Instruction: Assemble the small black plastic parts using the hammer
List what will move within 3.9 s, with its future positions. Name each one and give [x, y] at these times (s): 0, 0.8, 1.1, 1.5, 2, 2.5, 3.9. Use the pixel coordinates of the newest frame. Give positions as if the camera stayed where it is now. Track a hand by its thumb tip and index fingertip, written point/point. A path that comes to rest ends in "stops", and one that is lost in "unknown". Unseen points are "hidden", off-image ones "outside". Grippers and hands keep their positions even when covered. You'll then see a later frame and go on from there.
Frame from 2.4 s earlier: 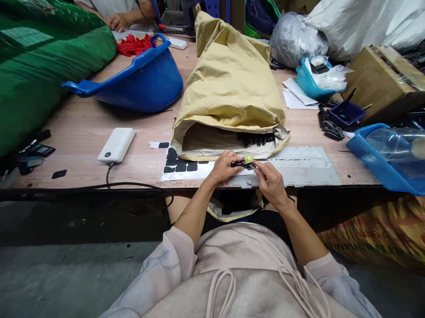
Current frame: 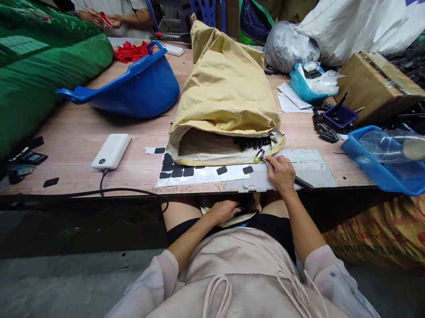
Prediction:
small hammer with yellow-green head and black handle: [267, 161] [266, 161] [267, 162] [267, 161] [268, 160] [249, 170] [260, 161]
left hand: [239, 211]/[241, 209] [234, 140]/[232, 144] [236, 142]/[232, 144] [231, 171]/[233, 169] [237, 172]/[236, 167] stops
right hand: [269, 163]/[265, 157] [268, 163]/[265, 157] [268, 163]/[265, 158] [268, 163]/[265, 157] [268, 161]/[266, 157] [248, 172]/[241, 164] [261, 162]/[258, 157]

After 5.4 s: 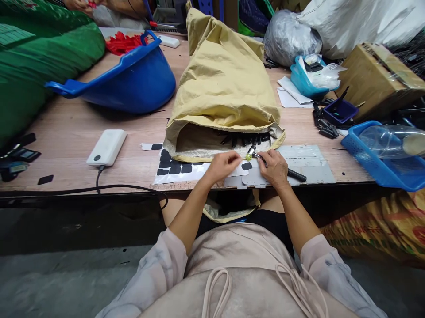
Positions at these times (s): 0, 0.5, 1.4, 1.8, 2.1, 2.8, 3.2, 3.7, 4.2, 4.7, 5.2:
small hammer with yellow-green head and black handle: [259, 157] [258, 157] [257, 158] [246, 167] [253, 165] [262, 156] stops
slim black plastic part: hidden [217, 139] [234, 162] [231, 162] [234, 162] [234, 164] [235, 163] [249, 207] hidden hidden hidden
left hand: [241, 160]/[240, 164] [222, 141]/[219, 140] [237, 164]/[236, 161] [238, 164]/[236, 162] [236, 164]/[236, 161] [235, 167]/[235, 162] [239, 166]/[237, 163] [249, 209]/[249, 207] [237, 210]/[240, 205] [236, 140]/[233, 145] [233, 156]/[232, 154]
right hand: [259, 159]/[257, 155] [259, 159]/[257, 155] [256, 159]/[251, 152] [246, 167]/[239, 160] [253, 166]/[246, 158] [264, 157]/[260, 154] stops

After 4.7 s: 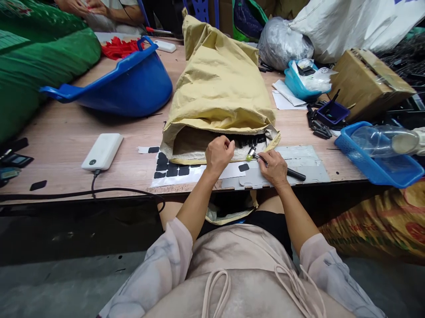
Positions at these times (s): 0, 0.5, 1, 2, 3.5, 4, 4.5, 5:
small hammer with yellow-green head and black handle: [260, 158] [260, 158] [260, 159] [250, 163] [262, 158] stops
slim black plastic part: hidden [232, 154] [236, 164] [237, 164] [239, 207] hidden hidden hidden
left hand: [233, 142]/[231, 147] [231, 158]/[230, 155] [236, 166]/[236, 161] [235, 166]/[237, 162] [237, 210]/[240, 205] [246, 195]/[250, 189] unknown
right hand: [260, 159]/[258, 155] [260, 159]/[258, 155] [260, 158]/[256, 152] [249, 165]/[242, 157] [263, 158]/[260, 154] stops

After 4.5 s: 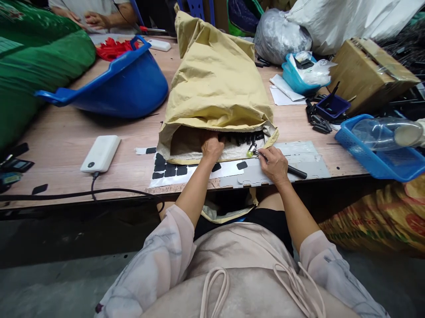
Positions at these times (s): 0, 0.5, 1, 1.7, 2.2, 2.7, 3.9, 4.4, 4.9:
small hammer with yellow-green head and black handle: [260, 155] [261, 155] [256, 154] [247, 160] [257, 154] stops
right hand: [260, 156]/[257, 151] [261, 155]/[258, 151] [255, 156]/[250, 150] [245, 163]/[237, 155] [257, 155]/[251, 149] [260, 156]/[256, 152] stops

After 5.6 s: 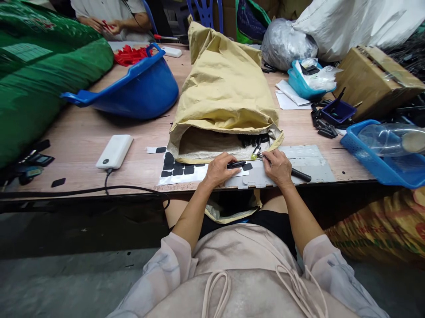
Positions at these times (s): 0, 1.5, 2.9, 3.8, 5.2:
small hammer with yellow-green head and black handle: [264, 157] [254, 162] [262, 157] [262, 158] [249, 162]
left hand: [237, 168]/[236, 163] [234, 166]/[238, 163] [236, 206]/[238, 202] [251, 141]/[241, 145] [235, 166]/[235, 162]
right hand: [264, 158]/[261, 154] [254, 162]/[247, 158] [262, 159]/[259, 155] [262, 159]/[259, 156] [247, 161]/[241, 157]

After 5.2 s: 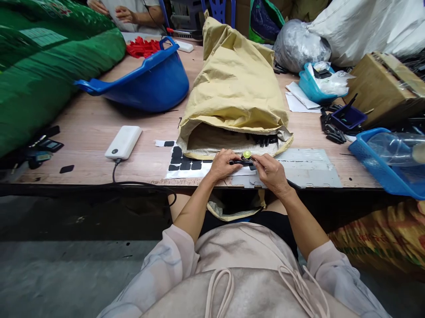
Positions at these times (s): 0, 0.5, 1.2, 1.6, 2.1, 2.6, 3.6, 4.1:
small hammer with yellow-green head and black handle: [256, 163] [252, 165] [266, 154] [266, 158] stops
slim black plastic part: [241, 163] [237, 162] [240, 163] [241, 164] [254, 194] hidden hidden hidden
left hand: [241, 166]/[241, 161] [241, 165]/[240, 162] [241, 166]/[240, 162] [242, 167]/[240, 162] [252, 196]/[252, 192] [235, 213]/[238, 206] unknown
right hand: [255, 161]/[248, 156] [251, 164]/[245, 161] [266, 154]/[262, 151] [266, 159]/[263, 155] stops

